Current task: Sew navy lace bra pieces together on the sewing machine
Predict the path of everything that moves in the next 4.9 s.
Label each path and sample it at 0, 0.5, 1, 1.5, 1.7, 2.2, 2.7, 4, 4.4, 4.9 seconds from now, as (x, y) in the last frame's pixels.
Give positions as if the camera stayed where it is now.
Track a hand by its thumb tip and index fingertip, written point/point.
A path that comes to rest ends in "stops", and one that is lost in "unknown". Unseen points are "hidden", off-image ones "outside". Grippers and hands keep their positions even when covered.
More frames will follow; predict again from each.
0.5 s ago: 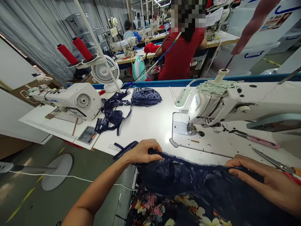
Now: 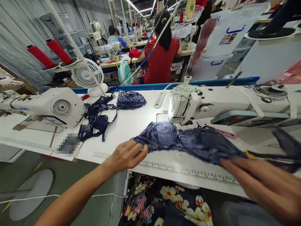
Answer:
navy lace bra: (179, 139) (176, 148) (177, 146) (177, 146) (178, 145) (174, 146) (173, 145) (172, 146) (171, 147) (173, 145)
left hand: (142, 149)/(146, 147) (176, 171)/(174, 150) (187, 178)/(182, 154) (188, 180)/(182, 155) (179, 151)/(178, 147) (186, 174)/(181, 158) (184, 175)/(181, 158) (167, 149)/(172, 143) (166, 149)/(171, 143) (186, 173)/(180, 154)
right hand: (240, 176)/(224, 164) (185, 156)/(179, 147) (178, 140)/(176, 141) (177, 137)/(177, 139) (178, 138)/(177, 139) (173, 139)/(174, 142) (174, 138)/(173, 140) (180, 147)/(173, 143) (180, 147)/(173, 143) (173, 136)/(176, 139)

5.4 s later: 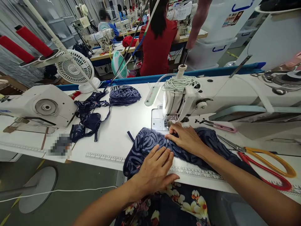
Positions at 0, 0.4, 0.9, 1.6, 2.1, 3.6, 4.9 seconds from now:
red and yellow handled scissors: (255, 159) (255, 159) (255, 159) hidden hidden (249, 150) (249, 150)
left hand: (180, 177)/(175, 154) (179, 172)/(174, 152) (169, 162)/(169, 152) (168, 148)/(166, 148) (169, 150)/(167, 147) (166, 171)/(171, 167) (172, 165)/(174, 149)
right hand: (167, 133)/(172, 134) (172, 134)/(172, 136) (185, 160)/(180, 151) unknown

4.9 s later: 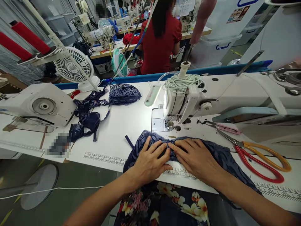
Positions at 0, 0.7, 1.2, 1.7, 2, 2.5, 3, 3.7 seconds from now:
navy lace bra: (169, 147) (171, 147) (174, 146) (174, 149) (173, 149) (174, 150) (175, 147) (174, 195)
left hand: (173, 167)/(175, 151) (180, 178)/(177, 154) (178, 176)/(177, 157) (154, 191)/(165, 187) (144, 185)/(151, 180) (152, 185)/(157, 177) (201, 196)/(195, 172) (123, 179)/(130, 173)
right hand: (179, 150)/(169, 144) (168, 137)/(175, 139) (193, 142)/(188, 139) (225, 209)/(220, 200) (217, 203)/(210, 194) (218, 195)/(209, 183) (211, 173)/(196, 161) (239, 191)/(221, 179)

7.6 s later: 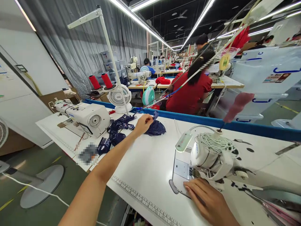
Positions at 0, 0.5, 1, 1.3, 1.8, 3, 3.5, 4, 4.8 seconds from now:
navy lace bra cup piece: (153, 121) (169, 163) (162, 168) (167, 165) (168, 165) (171, 158) stops
left hand: (153, 122)/(155, 123) (173, 173)/(176, 168) (172, 169)/(175, 157) (180, 179)/(186, 182) (178, 179)/(188, 175) (175, 177)/(188, 182) (176, 179)/(187, 183) (179, 173)/(190, 178) (176, 159)/(185, 160)
right hand: (190, 189)/(185, 186) (189, 183)/(185, 178) (181, 182)/(177, 178) (193, 189)/(189, 192) unknown

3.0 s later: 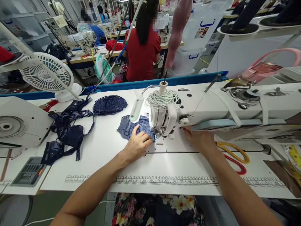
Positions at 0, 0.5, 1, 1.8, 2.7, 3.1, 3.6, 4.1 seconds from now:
navy lace bra cup piece: (135, 129) (134, 129) (131, 129) (128, 131) (132, 127) (132, 126) (135, 125) (135, 125)
left hand: (142, 144)/(152, 142) (143, 144)/(152, 143) (143, 139)/(152, 139) (137, 130)/(144, 126) (150, 140)/(150, 144) (148, 135)/(149, 140) (150, 138)/(149, 142) (150, 139)/(149, 142)
right hand: (185, 129)/(181, 129) (177, 140)/(172, 140) (174, 140)/(171, 143) (157, 172)/(155, 180) (154, 140)/(154, 142) (163, 142)/(157, 141) (164, 145)/(155, 142) (166, 142)/(159, 142)

